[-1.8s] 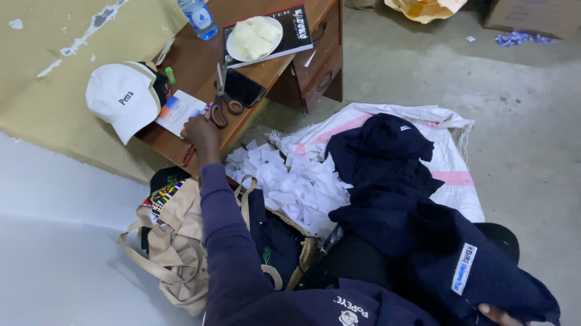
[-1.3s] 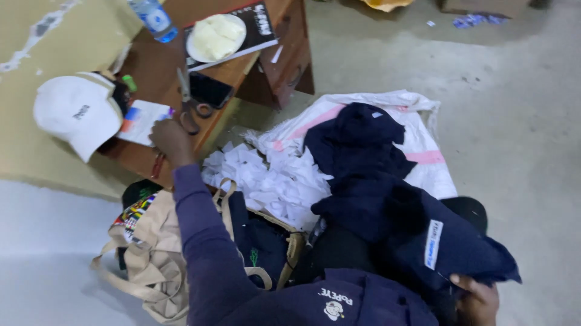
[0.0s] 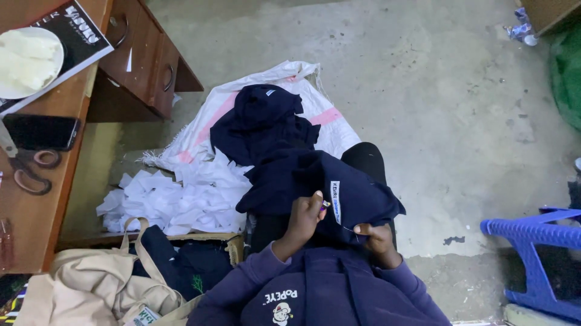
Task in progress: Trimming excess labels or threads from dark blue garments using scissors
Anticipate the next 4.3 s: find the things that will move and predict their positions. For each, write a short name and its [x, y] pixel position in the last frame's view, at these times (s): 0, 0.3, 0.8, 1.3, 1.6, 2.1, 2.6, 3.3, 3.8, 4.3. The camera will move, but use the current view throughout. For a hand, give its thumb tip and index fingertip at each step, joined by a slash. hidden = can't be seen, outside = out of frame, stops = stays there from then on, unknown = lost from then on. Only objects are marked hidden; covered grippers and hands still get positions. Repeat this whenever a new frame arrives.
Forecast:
right hand: [359, 232]/[363, 202] [357, 232]/[362, 202] [360, 232]/[366, 204] [356, 229]/[362, 201] [353, 230]/[359, 205] [342, 235]/[349, 210] [339, 240]/[347, 219] [337, 243]/[341, 225] [345, 246]/[341, 230] [343, 244]/[340, 232]

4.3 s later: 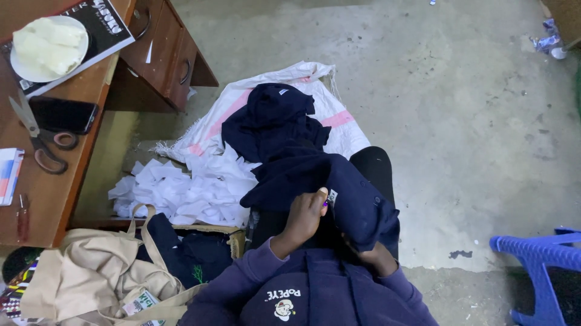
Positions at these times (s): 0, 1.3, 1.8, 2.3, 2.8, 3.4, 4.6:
purple lighter: [325, 204] [348, 170] [128, 156] [56, 189] stops
small red thread snips: [23, 218] [23, 218] [23, 218] [10, 215] outside hidden hidden
navy polo shirt with white label: [324, 190] [327, 199] [332, 197] [336, 196] [344, 193] [341, 190] [362, 191]
navy polo shirt with white label: [288, 138] [288, 138] [288, 138] [288, 138] [288, 138] [290, 156] [322, 112]
left hand: [326, 188]/[322, 217] [360, 172]/[373, 170] [139, 170]/[109, 153] [22, 202]/[16, 192] outside [285, 140]/[285, 143] [317, 81]/[317, 82]
right hand: [347, 246]/[345, 234] [361, 235]/[365, 240] unknown

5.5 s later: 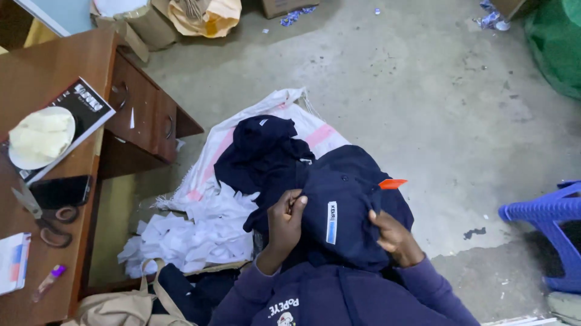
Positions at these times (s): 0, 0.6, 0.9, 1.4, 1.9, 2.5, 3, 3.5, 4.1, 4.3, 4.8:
small red thread snips: hidden hidden [316, 223] [327, 226] [329, 226] [330, 221] [334, 230] [340, 239] [327, 260] hidden hidden
navy polo shirt with white label: [340, 208] [344, 214] [346, 213] [346, 214] [345, 213] [346, 212] [346, 215] [345, 211] [345, 212] [336, 224] [330, 209]
left hand: [303, 197]/[307, 196] [308, 219]/[307, 193] [320, 231]/[321, 211] [325, 232]/[328, 214] [324, 228]/[330, 218] [326, 225]/[332, 216] [332, 234]/[335, 217] [336, 242]/[343, 226] [340, 270]/[356, 268] [310, 218]/[310, 196] [277, 173]/[282, 169]
right hand: [371, 216]/[361, 211] [357, 234]/[349, 225] [361, 233]/[357, 229] [358, 237]/[357, 218] [358, 240]/[356, 223] [361, 238]/[357, 223] [372, 221]/[363, 214] [372, 208]/[360, 207] [371, 218]/[360, 222] [346, 231]/[365, 243] [323, 195]/[326, 188]

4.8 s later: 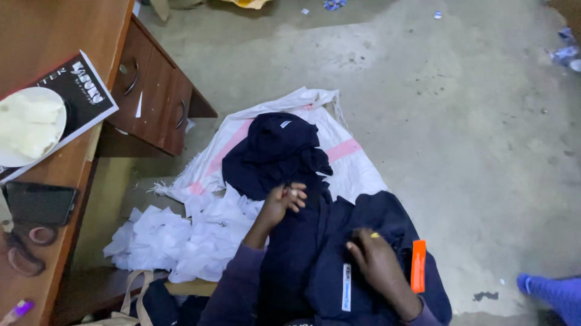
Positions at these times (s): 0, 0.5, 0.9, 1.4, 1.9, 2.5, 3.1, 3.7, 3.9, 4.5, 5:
small red thread snips: hidden hidden [260, 118] outside hidden hidden [359, 303] [364, 307] [361, 306] [362, 292] [362, 293]
navy polo shirt with white label: [354, 263] [344, 227] [344, 227] hidden hidden hidden hidden hidden hidden hidden hidden
navy polo shirt with white label: [281, 140] [280, 148] [285, 148] [342, 250] [342, 251] [337, 237] [339, 240] [341, 242] [339, 240] stops
left hand: [296, 192]/[303, 187] [277, 148]/[279, 144] [270, 121]/[276, 120] outside [336, 265]/[345, 239] [340, 276]/[338, 242] [354, 309]/[363, 292] [358, 311]/[370, 297] [356, 309]/[369, 298] [360, 299]/[366, 280] [359, 298]/[367, 281]
right hand: [350, 247]/[355, 236] [330, 243]/[336, 244] [335, 221]/[336, 231] [397, 256]/[389, 234] [407, 268]/[395, 256] [386, 284]/[384, 261] [391, 264]/[385, 255] [392, 268]/[382, 261] [391, 267]/[382, 261] [382, 298]/[379, 279] [381, 302]/[377, 284]

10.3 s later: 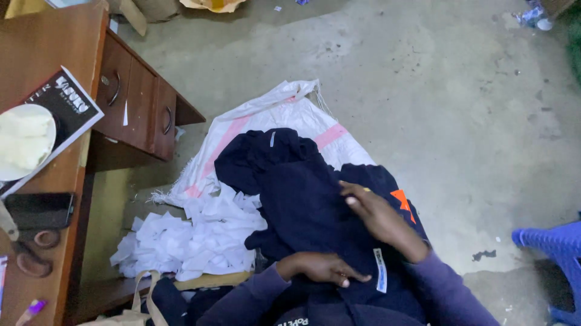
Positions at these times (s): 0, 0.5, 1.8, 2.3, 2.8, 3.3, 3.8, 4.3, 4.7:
small red thread snips: hidden hidden [369, 284] [361, 285] [358, 258] [354, 232] [355, 235] stops
navy polo shirt with white label: [327, 226] [324, 200] hidden hidden hidden hidden hidden hidden hidden
navy polo shirt with white label: [266, 150] [270, 150] [351, 222] [347, 217] [340, 212] [343, 216] stops
left hand: [348, 286]/[365, 279] [289, 169]/[289, 169] [371, 302]/[384, 306] [351, 287]/[372, 282] [346, 234]/[342, 204] [355, 238]/[357, 220] [354, 240]/[359, 222] [353, 241]/[360, 224] [348, 239]/[358, 225]
right hand: [350, 200]/[342, 195] [313, 217]/[315, 200] [404, 229]/[391, 224] [383, 236]/[375, 232] [379, 240]/[378, 219] [375, 246]/[373, 226] [378, 246]/[375, 226] [378, 245]/[376, 226] [376, 248]/[372, 232]

